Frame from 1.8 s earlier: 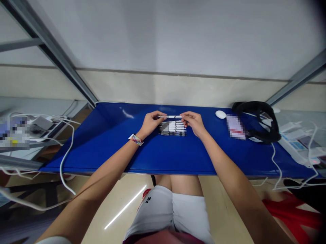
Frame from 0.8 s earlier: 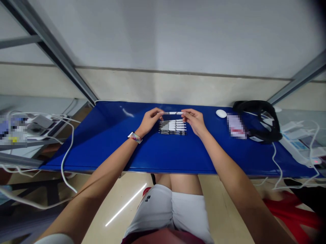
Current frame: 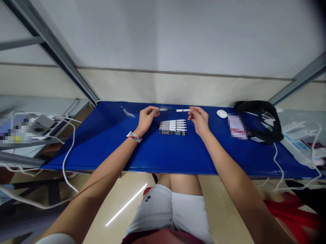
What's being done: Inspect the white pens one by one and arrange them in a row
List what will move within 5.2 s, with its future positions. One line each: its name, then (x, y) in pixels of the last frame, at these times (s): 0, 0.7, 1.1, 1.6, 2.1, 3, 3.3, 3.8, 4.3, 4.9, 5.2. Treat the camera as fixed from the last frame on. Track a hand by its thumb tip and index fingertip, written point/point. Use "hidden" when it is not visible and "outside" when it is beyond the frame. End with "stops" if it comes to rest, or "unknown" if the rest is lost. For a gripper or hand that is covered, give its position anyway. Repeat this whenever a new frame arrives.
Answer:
left hand: (159, 108)/(159, 112) (158, 106)/(158, 114) (165, 112)/(163, 123) (167, 117)/(166, 110) (166, 117)/(166, 108) (167, 117)/(166, 115) (167, 116)/(167, 113) stops
right hand: (191, 109)/(190, 108) (194, 108)/(194, 108) (183, 114)/(183, 113) (184, 112)/(184, 112) (184, 113)/(184, 112) (189, 109)/(184, 110) (189, 110)/(186, 108) (190, 107)/(188, 107) (192, 105)/(188, 108) (193, 105)/(187, 107) (191, 109)/(188, 108)

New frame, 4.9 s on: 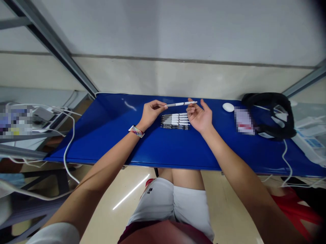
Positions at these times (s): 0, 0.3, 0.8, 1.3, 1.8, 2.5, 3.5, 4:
white pen with grey grip: (180, 104) (180, 105) (181, 105) (181, 104) (182, 105) (176, 106) (175, 113) (174, 115)
left hand: (169, 107)/(167, 106) (168, 107)/(166, 106) (169, 108)/(167, 107) (169, 108)/(167, 106) (169, 108)/(167, 106) (166, 107)/(165, 106) (169, 109)/(171, 109) (169, 109)/(173, 111)
right hand: (198, 97)/(191, 99) (195, 101)/(193, 100) (196, 101)/(193, 100) (198, 101)/(194, 99) (198, 102)/(195, 100) (187, 107)/(185, 106) (182, 111)/(181, 107) (179, 114)/(176, 113)

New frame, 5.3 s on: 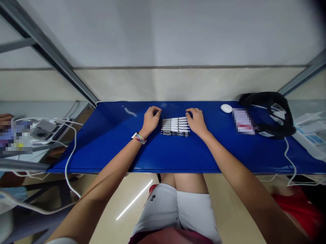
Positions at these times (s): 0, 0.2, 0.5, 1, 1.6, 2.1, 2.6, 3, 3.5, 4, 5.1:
translucent black pen: (174, 135) (174, 135) (174, 135) (174, 135) (174, 135) (174, 135) (174, 135) (174, 135) (173, 134) (171, 134) (173, 117)
left hand: (160, 112)/(162, 111) (154, 113)/(157, 110) (152, 114)/(154, 109) (152, 114)/(154, 109) (152, 114)/(154, 109) (152, 115)/(155, 110) (152, 114)/(154, 110) (152, 114)/(154, 110) (154, 114)/(159, 108) (154, 114)/(159, 110) (171, 118)/(171, 117)
right hand: (187, 113)/(184, 112) (195, 114)/(192, 110) (197, 115)/(194, 111) (196, 115)/(194, 111) (196, 115)/(194, 111) (194, 115)/(194, 111) (194, 115)/(194, 111) (193, 115)/(194, 111) (176, 134)/(174, 136) (174, 137)/(172, 136) (178, 117)/(176, 118)

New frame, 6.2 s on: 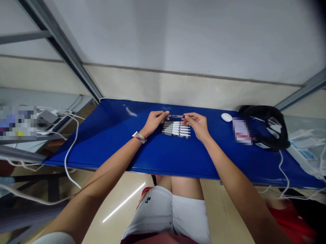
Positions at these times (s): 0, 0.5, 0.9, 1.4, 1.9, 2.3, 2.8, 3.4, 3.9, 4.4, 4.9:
left hand: (169, 112)/(169, 119) (169, 111)/(167, 119) (170, 115)/(170, 111) (169, 113)/(167, 120) (165, 112)/(167, 109) (165, 112)/(167, 111) (165, 111)/(166, 113) (171, 116)/(170, 115) (171, 117)/(170, 105) (171, 117)/(172, 113) (173, 117)/(172, 115)
right hand: (185, 116)/(184, 115) (186, 116)/(186, 115) (187, 116)/(186, 114) (188, 116)/(188, 114) (196, 112)/(196, 112) (198, 111)/(197, 111) (199, 112)/(198, 112) (188, 116)/(187, 115) (187, 116)/(187, 115) (189, 115)/(188, 114) (193, 113)/(190, 111)

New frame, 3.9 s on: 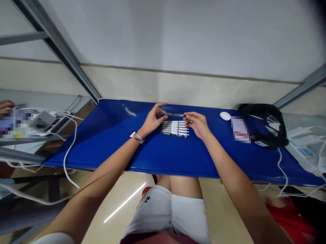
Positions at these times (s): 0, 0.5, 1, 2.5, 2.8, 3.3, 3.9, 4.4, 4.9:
left hand: (169, 116)/(168, 105) (169, 116)/(170, 112) (171, 117)/(170, 115) (171, 117)/(170, 115) (171, 117)/(170, 115) (168, 115)/(168, 113) (165, 120)/(170, 119) stops
right hand: (186, 116)/(185, 114) (187, 115)/(186, 114) (191, 112)/(188, 111) (194, 114)/(193, 112) (194, 114)/(193, 113) (186, 114)/(185, 112) (189, 119)/(182, 119) (190, 119)/(183, 118) (191, 121)/(183, 119)

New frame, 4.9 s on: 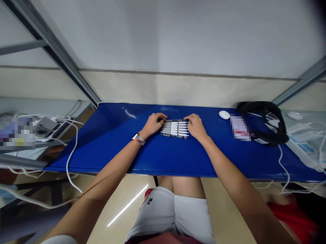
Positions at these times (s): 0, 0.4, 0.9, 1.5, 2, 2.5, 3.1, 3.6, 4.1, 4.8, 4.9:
translucent black pen: (174, 136) (174, 136) (174, 136) (174, 136) (172, 138) (171, 137) (174, 121) (175, 115) stops
left hand: (163, 121)/(168, 119) (166, 119)/(169, 118) (169, 117)/(172, 119) (167, 116)/(169, 118) (164, 115)/(167, 117) (163, 111)/(167, 116) (173, 120)/(172, 119) (168, 117)/(168, 116) (164, 110)/(164, 123) (169, 116)/(167, 114) (168, 114)/(167, 118)
right hand: (191, 122)/(182, 120) (189, 121)/(182, 117) (180, 121)/(176, 118) (179, 124)/(174, 123) (168, 143)/(173, 139) (171, 137)/(172, 138) (177, 122)/(178, 124) (185, 115)/(185, 115) (183, 117)/(184, 116) (187, 114)/(187, 114) (187, 114)/(187, 114)

